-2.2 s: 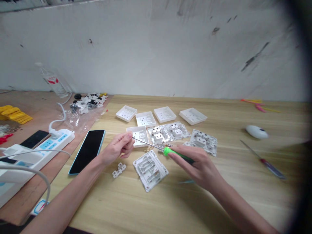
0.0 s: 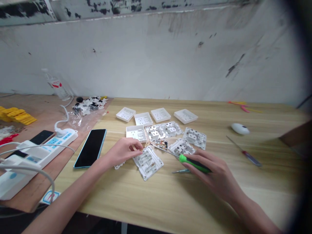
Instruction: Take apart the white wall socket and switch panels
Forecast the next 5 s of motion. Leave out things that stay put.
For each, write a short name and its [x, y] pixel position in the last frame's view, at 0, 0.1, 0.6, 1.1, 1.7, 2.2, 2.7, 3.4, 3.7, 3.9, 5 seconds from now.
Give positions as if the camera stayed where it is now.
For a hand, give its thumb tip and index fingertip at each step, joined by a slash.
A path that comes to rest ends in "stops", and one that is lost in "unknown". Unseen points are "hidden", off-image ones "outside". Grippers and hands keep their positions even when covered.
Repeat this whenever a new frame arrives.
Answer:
green and black screwdriver: [185, 159] [186, 160] [186, 161] [186, 162] [186, 163] [189, 161] [187, 158] [181, 154] [157, 146] [158, 145] [150, 141]
white square socket base panel: [148, 163] [149, 165] [151, 174] [152, 175] [153, 175] [154, 175] [156, 175] [154, 175] [155, 175] [155, 175] [158, 178]
left hand: [142, 153]/[143, 152] [143, 156]/[144, 155] [144, 160]/[148, 161] [144, 163]/[147, 164] [144, 162]/[147, 164] [147, 161]/[147, 165] [146, 167]/[147, 166] [147, 168]/[147, 167] [147, 168]/[147, 167] [147, 168]/[147, 167] [156, 163]/[149, 163]

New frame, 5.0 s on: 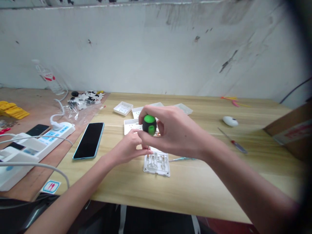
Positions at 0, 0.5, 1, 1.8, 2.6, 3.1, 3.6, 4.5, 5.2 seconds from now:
green and black screwdriver: [149, 127] [156, 129] [151, 127] [157, 129] [158, 127] [169, 129] [190, 121] [142, 125] [148, 120]
left hand: [154, 151]/[148, 152] [155, 151]/[148, 152] [156, 151]/[149, 150] [157, 151]/[149, 151] [158, 150]/[148, 150] [149, 152]/[148, 154] [130, 134]/[127, 134] [134, 123]/[133, 124] [133, 146]/[130, 140]
right hand: [143, 131]/[145, 129] [143, 123]/[143, 122] [144, 124]/[143, 125] [148, 121]/[151, 125] [148, 121]/[147, 121] [162, 111]/[161, 112] [182, 105]/[180, 102] [135, 124]/[136, 126] [144, 117]/[143, 120]

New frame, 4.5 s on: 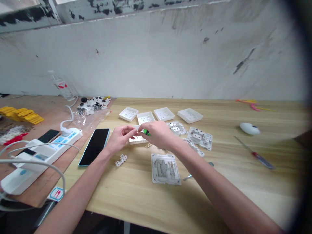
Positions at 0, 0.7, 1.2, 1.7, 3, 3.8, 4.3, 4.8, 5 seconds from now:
green and black screwdriver: [147, 133] [153, 127] [156, 124] [168, 116] [172, 144] [175, 142] [177, 145] [174, 147] [172, 149]
left hand: [138, 130]/[138, 132] [137, 155]/[134, 147] [138, 180]/[137, 162] [134, 225]/[141, 225] [150, 134]/[150, 135] [157, 142]/[161, 138] [162, 142]/[165, 142] [162, 142]/[162, 145] [162, 143]/[162, 145]
right hand: [139, 132]/[141, 133] [148, 124]/[148, 127] [151, 122]/[151, 126] [161, 116]/[158, 116] [167, 143]/[170, 145] [165, 141]/[165, 141] [165, 143]/[166, 143] [163, 144]/[163, 145] [163, 144]/[165, 148]

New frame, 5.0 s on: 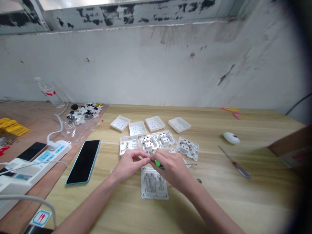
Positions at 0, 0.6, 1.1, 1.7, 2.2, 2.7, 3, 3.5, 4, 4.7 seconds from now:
green and black screwdriver: [159, 164] [174, 153] [177, 151] [168, 158] [162, 162] [161, 160] [162, 160] [165, 160] [165, 161] [163, 164]
left hand: [150, 158]/[151, 159] [143, 170]/[143, 172] [143, 176]/[143, 178] [146, 178]/[145, 179] [144, 180]/[147, 178] [141, 178]/[143, 177] [142, 178]/[143, 177] [142, 177]/[143, 176] [155, 167]/[156, 166] [153, 165]/[155, 163]
right hand: [151, 159]/[153, 162] [162, 153]/[160, 148] [169, 149]/[165, 148] [162, 160]/[161, 157] [159, 161]/[159, 164] [160, 160]/[159, 161] [161, 158]/[160, 160] [161, 160]/[159, 162] [156, 164]/[155, 164] [154, 164]/[154, 166]

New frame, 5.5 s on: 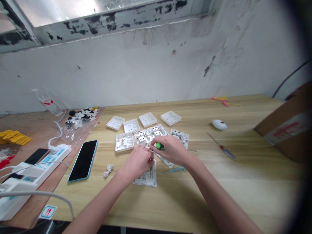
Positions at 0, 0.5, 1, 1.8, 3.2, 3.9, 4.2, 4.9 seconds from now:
green and black screwdriver: [159, 146] [161, 145] [192, 132] [166, 155] [149, 155] [148, 159] [147, 159] [144, 153]
left hand: [151, 159]/[152, 162] [147, 159]/[150, 159] [147, 168]/[148, 170] [145, 174]/[145, 171] [144, 192]/[147, 171] [144, 191]/[147, 172] [144, 191]/[147, 172] [149, 168]/[147, 168]
right hand: [152, 147]/[153, 149] [153, 145]/[153, 148] [185, 131]/[183, 111] [169, 149]/[172, 142] [150, 152]/[151, 153] [146, 156]/[147, 154] [142, 154]/[142, 149] [134, 150]/[137, 151]

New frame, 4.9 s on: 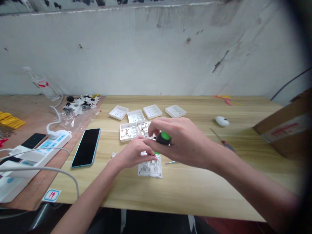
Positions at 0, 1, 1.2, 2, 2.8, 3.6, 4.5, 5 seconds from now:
left hand: [158, 158]/[155, 158] [158, 161]/[156, 156] [158, 160]/[156, 157] [157, 158]/[156, 153] [159, 157]/[158, 153] [149, 157]/[151, 153] [141, 157]/[142, 151] [145, 164]/[145, 163]
right hand: [150, 139]/[154, 139] [147, 135]/[150, 139] [147, 135]/[151, 139] [150, 136]/[149, 138] [149, 134]/[151, 136] [162, 122]/[162, 126] [165, 121]/[162, 122] [164, 123]/[161, 123]

